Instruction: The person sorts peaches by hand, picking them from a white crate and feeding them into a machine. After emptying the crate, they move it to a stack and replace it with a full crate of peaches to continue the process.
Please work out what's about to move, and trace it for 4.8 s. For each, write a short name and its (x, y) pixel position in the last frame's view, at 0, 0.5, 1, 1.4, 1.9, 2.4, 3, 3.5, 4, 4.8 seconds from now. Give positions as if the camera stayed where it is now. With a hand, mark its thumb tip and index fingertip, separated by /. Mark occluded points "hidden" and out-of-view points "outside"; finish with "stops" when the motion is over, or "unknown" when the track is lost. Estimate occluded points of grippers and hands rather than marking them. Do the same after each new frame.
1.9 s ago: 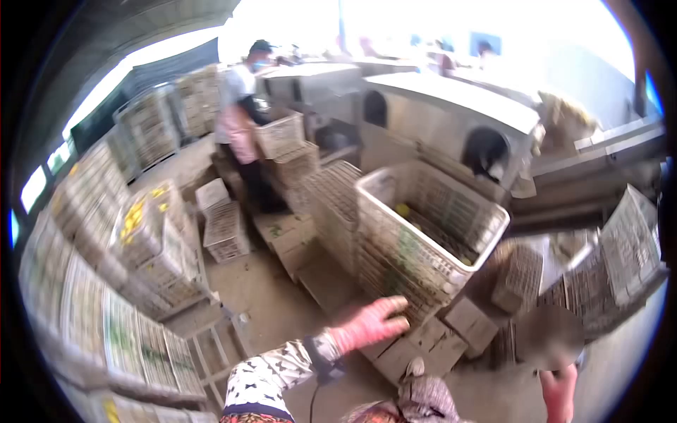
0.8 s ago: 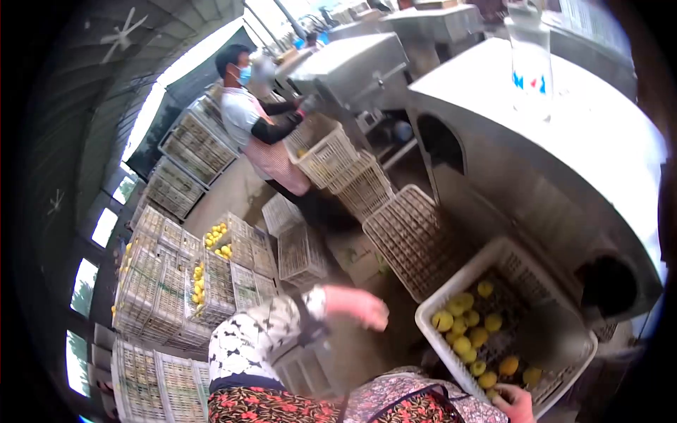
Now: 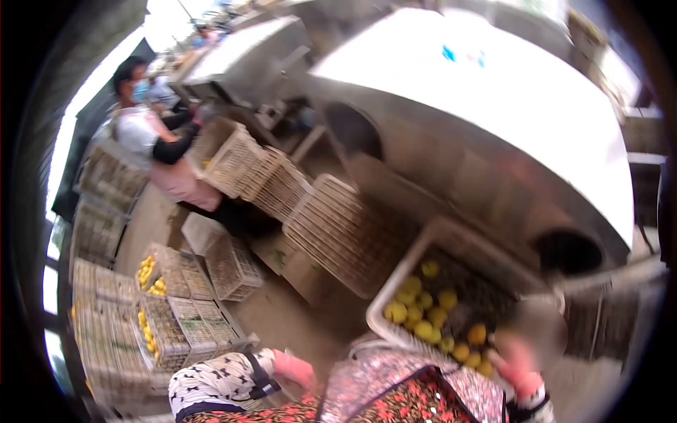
yellow peach: (447, 299) (447, 299) (473, 300) (555, 274) hidden hidden hidden hidden hidden hidden
orange-yellow peach: (477, 334) (477, 334) (477, 334) (477, 334) (477, 334) (477, 334) (492, 320) (511, 299) (554, 265) hidden
yellow peach: hidden hidden hidden hidden hidden (472, 289) (455, 285) (499, 271) (511, 276) (537, 295)
yellow-green peach: hidden hidden hidden hidden hidden (457, 307) (444, 309) (482, 299) (493, 299) (504, 303)
left hand: (300, 395)/(304, 396) (330, 357)/(328, 355) (439, 311)/(441, 298) (417, 325)/(421, 307) (409, 322)/(422, 311) (471, 278)/(473, 292) (453, 277)/(459, 292) (488, 250)/(510, 274) (507, 264)/(512, 284) (531, 279)/(532, 285)
right hand: (492, 353)/(493, 340) (475, 313)/(474, 297) (464, 309)/(474, 285) (541, 278)/(573, 268) (555, 275)/(567, 273) (488, 331)/(491, 324) (453, 301)/(459, 286) (492, 310)/(534, 286) (549, 263)/(574, 264) (518, 310)/(549, 284)

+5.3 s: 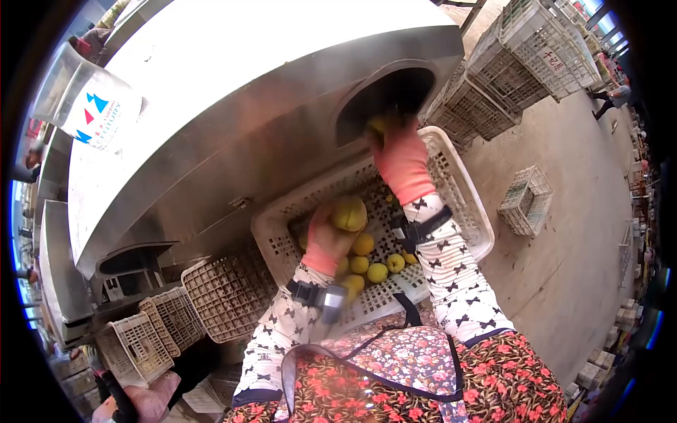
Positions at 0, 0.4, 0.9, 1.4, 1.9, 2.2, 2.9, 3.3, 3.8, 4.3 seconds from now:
yellow-green peach: (348, 214) (356, 185) (370, 129) hidden hidden hidden hidden hidden hidden hidden
orange-yellow peach: (363, 243) (363, 243) (363, 243) (362, 249) (362, 253) (387, 231) (357, 189) (392, 133) hidden hidden
yellow peach: (411, 255) (411, 255) (411, 255) (411, 255) (411, 255) (402, 206) (383, 89) hidden hidden hidden
orange-yellow peach: (420, 201) (420, 201) (420, 201) (420, 201) (420, 201) (420, 201) hidden hidden (417, 201) (400, 229)
left hand: (343, 209)/(347, 203) (330, 170)/(357, 167) (351, 195)/(358, 201) (373, 253)/(369, 238) (359, 241)/(366, 239) (390, 206)/(400, 199) (333, 180)/(351, 171) (362, 189)/(360, 170) (349, 244)/(336, 229) (362, 229)/(366, 230)
right hand: (367, 135)/(388, 108) (358, 223)/(360, 158) (366, 140)/(385, 105) (417, 217)/(418, 203) (424, 245)/(420, 237) (406, 227)/(401, 182) (369, 127)/(402, 85) (378, 149)/(395, 125) (420, 209)/(423, 197) (412, 230)/(399, 210)

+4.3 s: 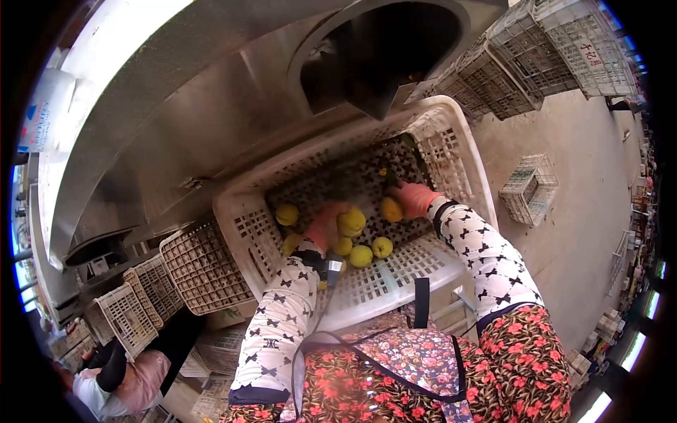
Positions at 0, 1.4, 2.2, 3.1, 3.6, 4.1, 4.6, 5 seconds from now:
yellow peach: (351, 221) (391, 87) hidden hidden hidden hidden hidden hidden
yellow peach: hidden (358, 193) (385, 96) hidden hidden hidden hidden hidden
yellow-green peach: hidden hidden hidden (403, 186) (411, 147) hidden hidden hidden
yellow-green peach: (382, 247) (382, 247) (382, 247) (379, 231) (355, 191) (362, 170) hidden hidden
left hand: (346, 210)/(352, 210) (360, 182)/(355, 146) (356, 137)/(372, 150) (381, 230)/(385, 219) (331, 168)/(361, 162) (339, 155)/(359, 137) (368, 253)/(368, 236) (357, 262)/(364, 248)
right hand: (407, 213)/(394, 187) (369, 106)/(416, 57) (360, 119)/(402, 83) (401, 199)/(395, 170) (392, 173)/(428, 109) (349, 209)/(367, 135) (357, 61)/(386, 40) (433, 236)/(434, 227)

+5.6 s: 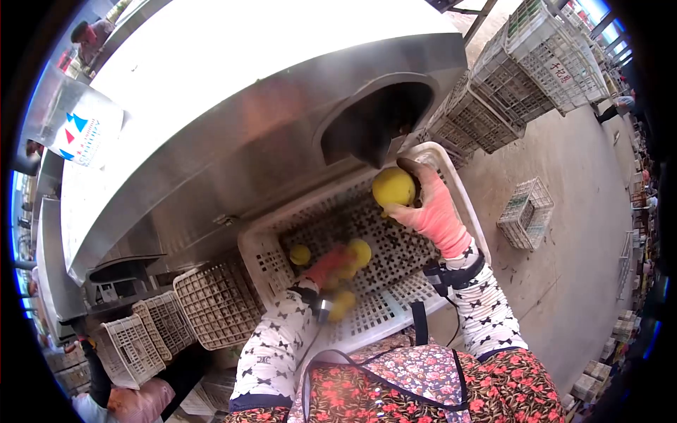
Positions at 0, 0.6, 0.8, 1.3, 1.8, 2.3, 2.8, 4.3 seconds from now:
yellow-green peach: (358, 253) (356, 216) (377, 145) hidden hidden hidden hidden hidden
yellow peach: (344, 270) (354, 257) (362, 228) (338, 206) (366, 109) hidden hidden hidden
yellow-green peach: (328, 277) (328, 277) (328, 277) (328, 277) (328, 277) (345, 239) (379, 159) hidden
left hand: (354, 254)/(357, 255) (328, 197)/(374, 199) (323, 188)/(368, 202) (325, 201)/(332, 191) (337, 241)/(330, 232) (312, 279)/(310, 276) (344, 266)/(334, 256) (304, 259)/(297, 244)
right hand: (385, 208)/(401, 161) (360, 257)/(351, 182) (367, 172)/(387, 127) (353, 183)/(377, 134) (355, 120)/(390, 96) (331, 283)/(325, 278) (364, 177)/(387, 137) (348, 301)/(340, 299)

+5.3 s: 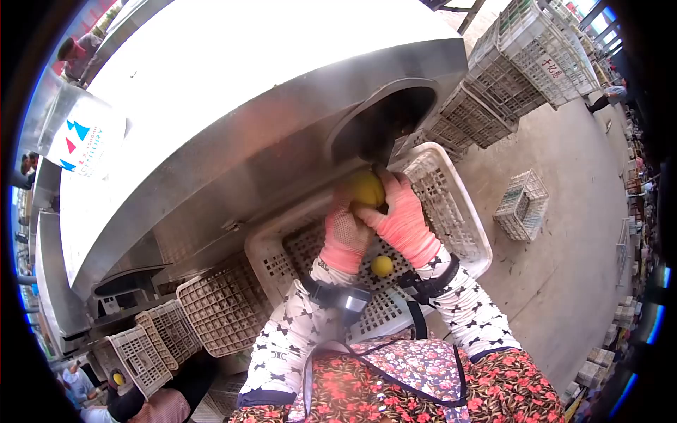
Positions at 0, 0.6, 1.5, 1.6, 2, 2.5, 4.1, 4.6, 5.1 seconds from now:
white plastic crate: (368, 243) (368, 243) (368, 243) (368, 243) (361, 248) (359, 247) (400, 205) stops
yellow peach: (382, 265) (348, 259) hidden hidden hidden hidden hidden hidden hidden
yellow-green peach: hidden hidden (355, 214) (369, 202) hidden hidden hidden hidden hidden
left hand: (344, 187)/(355, 174) (333, 307)/(329, 301) (335, 215)/(353, 198) (347, 209)/(367, 193) (282, 283)/(258, 268) (287, 306)/(289, 306) unknown
right hand: (359, 212)/(377, 164) (356, 270)/(345, 251) (352, 236)/(375, 179) (356, 224)/(385, 170) (427, 162)/(452, 129) (499, 292)/(502, 284) unknown

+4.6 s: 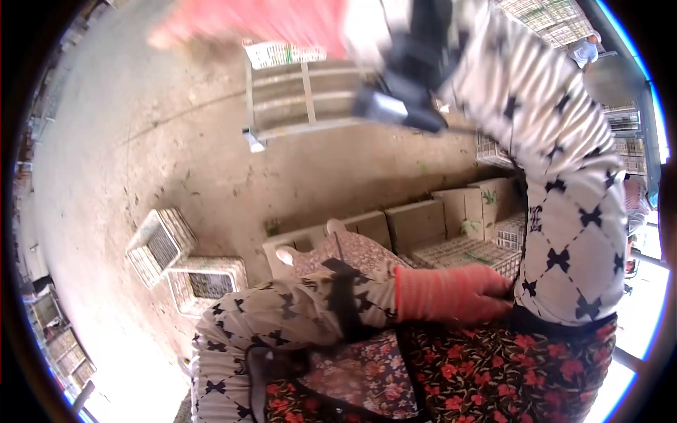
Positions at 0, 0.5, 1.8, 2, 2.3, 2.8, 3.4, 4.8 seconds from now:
left hand: (506, 313)/(513, 308) (432, 252)/(436, 259) (253, 159)/(258, 162) (251, 157)/(256, 160) (258, 159)/(264, 161) (289, 135)/(295, 138) (256, 165)/(263, 163) (72, 124)/(75, 125)
right hand: (189, 72)/(206, 86) (424, 273)/(415, 270) (383, 123)/(386, 128) (376, 103)/(379, 109) (379, 91)/(383, 96) (392, 65)/(389, 66) outside outside

